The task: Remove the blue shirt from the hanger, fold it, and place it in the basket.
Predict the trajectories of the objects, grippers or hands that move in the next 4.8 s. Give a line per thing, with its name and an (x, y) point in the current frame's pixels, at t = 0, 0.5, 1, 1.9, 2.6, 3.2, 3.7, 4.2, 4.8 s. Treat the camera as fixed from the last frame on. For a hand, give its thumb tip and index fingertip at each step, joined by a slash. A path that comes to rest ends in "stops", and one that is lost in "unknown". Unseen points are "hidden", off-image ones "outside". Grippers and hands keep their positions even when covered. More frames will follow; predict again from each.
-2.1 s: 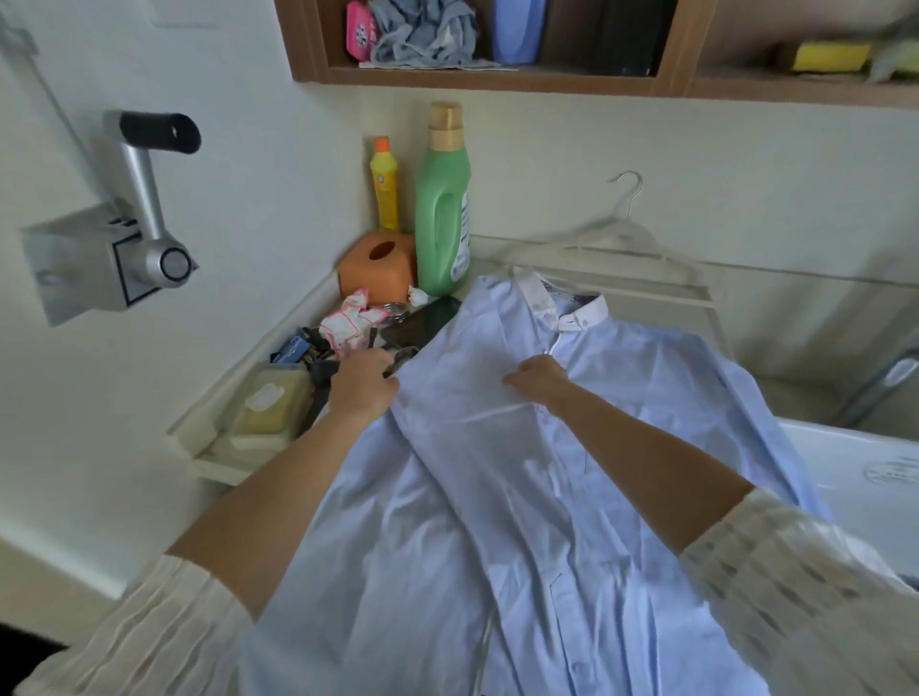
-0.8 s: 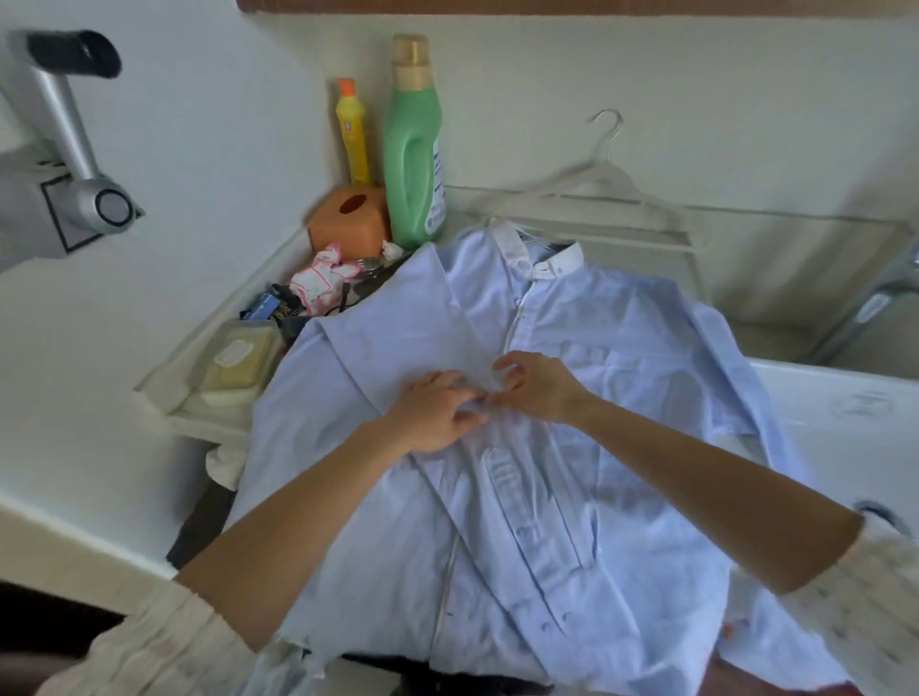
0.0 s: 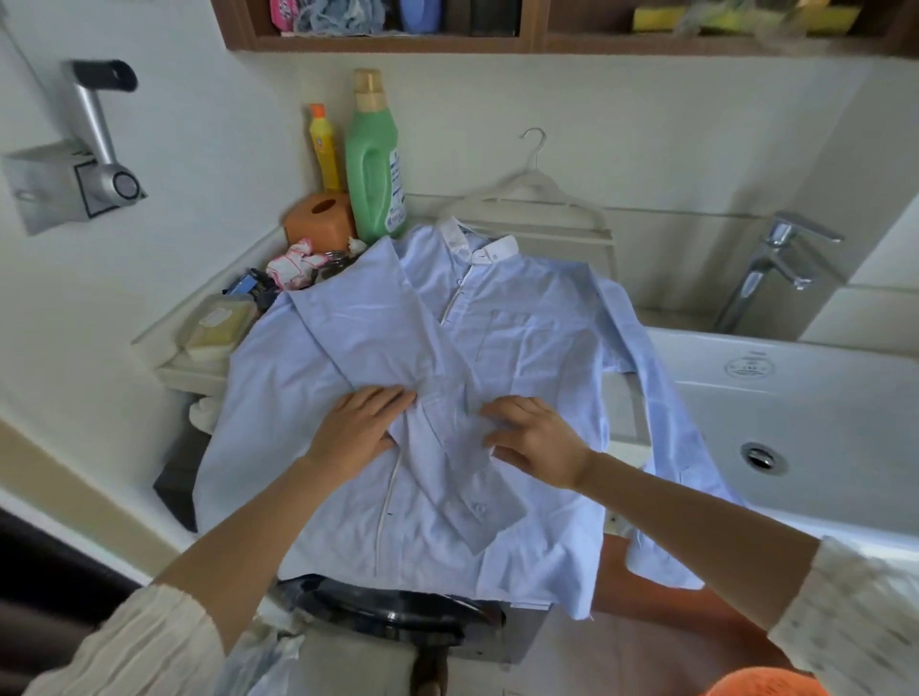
light blue collared shirt: (428, 413) (443, 398) (429, 387) (456, 361) (483, 365) (527, 337) (468, 364) (443, 389) (426, 404)
left hand: (383, 468)/(406, 405) (399, 329)/(369, 339) (473, 308)/(476, 293) (618, 315)/(612, 293) (612, 313)/(606, 294) (710, 236)/(716, 265) (600, 255)/(598, 262) (433, 231)/(446, 234) (368, 336)/(351, 309)
right hand: (484, 444)/(490, 444) (511, 289)/(509, 291) (556, 316)/(551, 312) (710, 277)/(708, 291) (719, 393)/(718, 400) (744, 206)/(746, 212) (601, 164)/(593, 175) (549, 360)/(539, 313) (611, 358)/(618, 349)

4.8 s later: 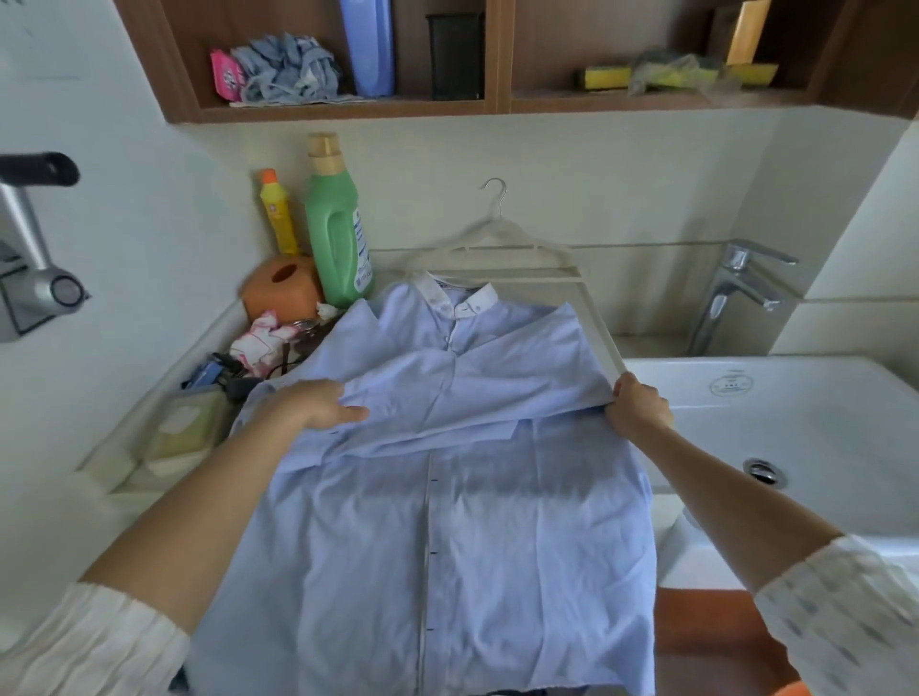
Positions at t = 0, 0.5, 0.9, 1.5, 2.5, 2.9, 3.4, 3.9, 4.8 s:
light blue collared shirt: (438, 481) (441, 481) (436, 487) (430, 495) (432, 461) (434, 479) (445, 488) (431, 499) (428, 505)
left hand: (364, 416)/(338, 386) (338, 389)/(318, 400) (297, 414)/(272, 427) (269, 480)/(238, 490) (457, 387)/(430, 367) (482, 438)/(466, 397) (294, 492)/(281, 468) (224, 531)/(208, 547) (213, 487)/(214, 501)
right hand: (621, 403)/(623, 391) (623, 403)/(620, 397) (595, 407)/(593, 406) (431, 455)/(431, 417) (508, 424)/(512, 393) (582, 448)/(590, 415) (646, 473)/(654, 503) (626, 565)/(637, 565) (660, 510)/(685, 530)

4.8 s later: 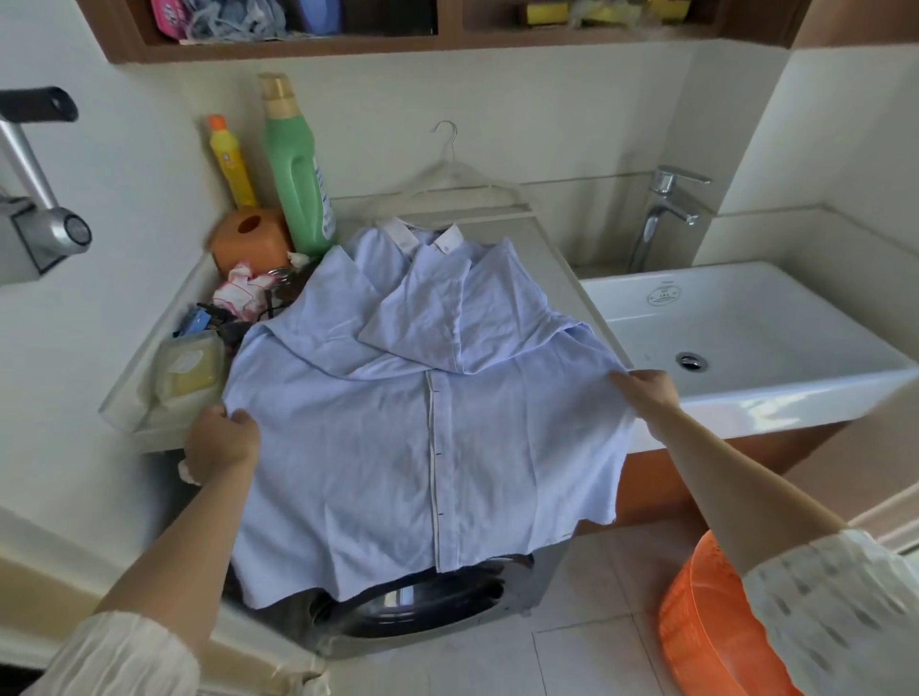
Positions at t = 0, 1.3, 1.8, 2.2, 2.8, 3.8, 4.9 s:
light blue collared shirt: (431, 402) (440, 381) (435, 393) (434, 394) (447, 372) (444, 354) (445, 334)
left hand: (235, 412)/(235, 427) (241, 336)/(231, 337) (329, 362)/(319, 343) (341, 319)/(332, 309) (358, 246)/(341, 247) (338, 242)/(325, 235) (327, 224)/(337, 220)
right hand: (614, 381)/(634, 390) (608, 289)/(597, 297) (542, 335)/(549, 320) (539, 300)/(548, 289) (485, 250)/(499, 251) (508, 226)/(513, 231) (530, 224)/(521, 218)

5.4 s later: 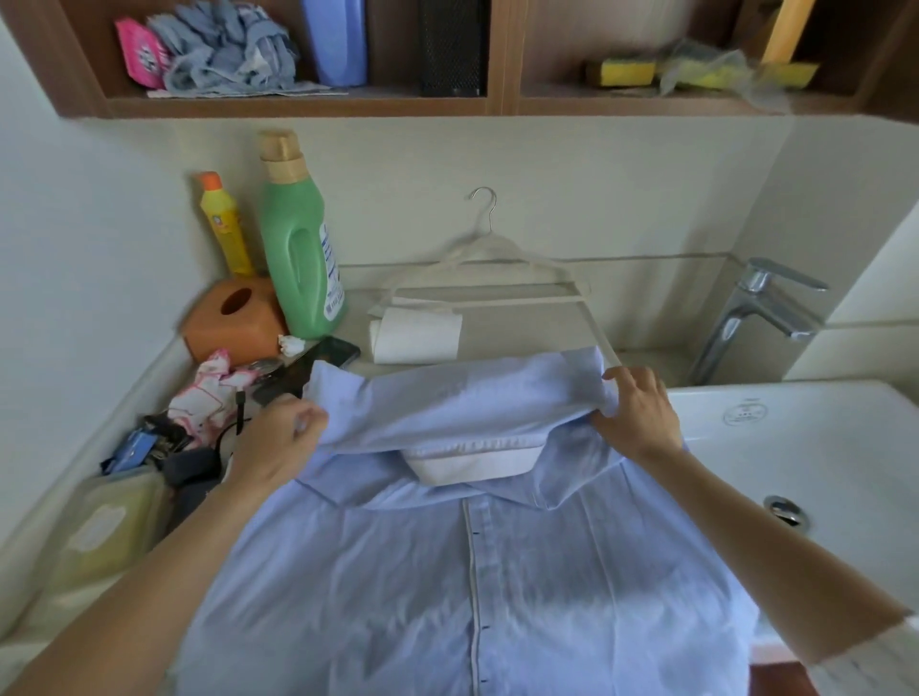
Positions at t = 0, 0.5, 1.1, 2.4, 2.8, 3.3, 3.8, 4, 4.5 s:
light blue collared shirt: (471, 524) (472, 526) (466, 521) (469, 520) (467, 521) (471, 523) (474, 524) (471, 519) (450, 433)
left hand: (323, 407)/(319, 425) (317, 419)/(303, 418) (375, 412)/(364, 386) (473, 464)/(452, 448) (374, 401)/(367, 381) (319, 404)/(334, 379) (342, 420)/(333, 404) (337, 403)/(334, 395) (303, 280)/(313, 268)
right hand: (598, 413)/(604, 381) (643, 436)/(618, 429) (551, 391)/(572, 367) (488, 441)/(496, 406) (535, 384)/(549, 358) (567, 374)/(563, 344) (564, 381)/(568, 364) (574, 360)/(582, 357) (577, 252)/(575, 248)

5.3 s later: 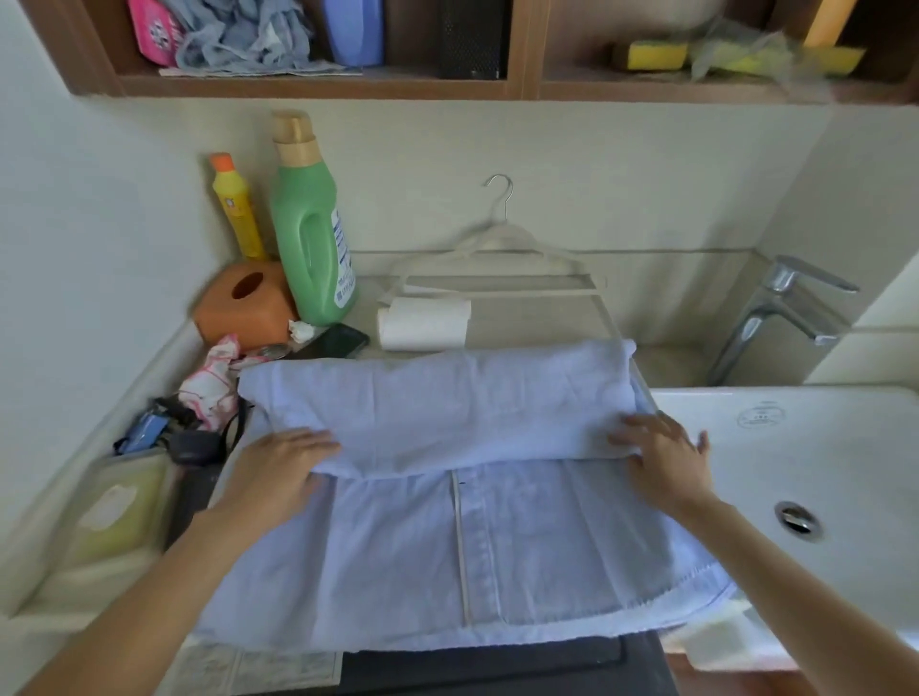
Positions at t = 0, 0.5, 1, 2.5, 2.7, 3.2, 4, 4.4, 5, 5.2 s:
light blue collared shirt: (457, 495) (450, 500) (461, 501) (461, 475) (461, 421) (466, 478) (482, 492) (472, 493) (466, 499) (441, 501)
left hand: (314, 480)/(336, 449) (447, 401)/(444, 364) (351, 389)/(332, 365) (349, 344)/(342, 351) (337, 308)/(329, 316) (297, 491)/(348, 465) (433, 464)/(431, 427) (354, 460)/(337, 423) (517, 418)/(514, 405) (584, 418)/(563, 414)
right hand: (638, 457)/(611, 437) (532, 375)/(540, 354) (571, 373)/(607, 355) (576, 331)/(570, 321) (604, 286)/(595, 292) (698, 458)/(668, 432) (565, 437)/(570, 410) (628, 424)/(661, 412) (643, 412)/(660, 426) (661, 407)/(667, 424)

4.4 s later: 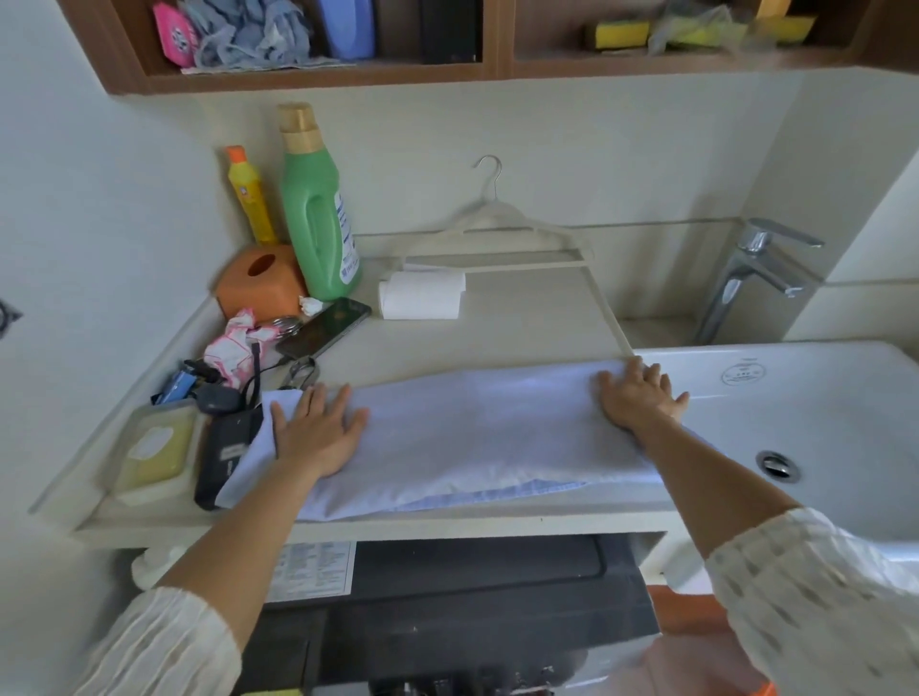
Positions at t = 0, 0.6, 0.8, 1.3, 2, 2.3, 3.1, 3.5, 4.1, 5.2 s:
light blue collared shirt: (467, 438) (462, 444) (439, 446) (440, 443) (438, 439) (439, 441) (470, 443) (501, 435) (544, 430) (560, 430)
left hand: (360, 408)/(344, 379) (504, 367)/(503, 358) (566, 366)/(549, 367) (580, 383)/(568, 362) (640, 449)/(629, 396) (639, 445)/(626, 392) (501, 408)/(492, 373) (301, 423)/(265, 400) (438, 343)/(443, 356) (444, 434)/(429, 413)
right hand: (608, 373)/(641, 363) (622, 362)/(639, 375) (639, 357)/(645, 373) (665, 354)/(673, 363) (688, 377)/(694, 383) (681, 378)/(683, 402) (555, 375)/(572, 335) (425, 434)/(433, 397) (451, 380)/(444, 381) (508, 407)/(521, 379)

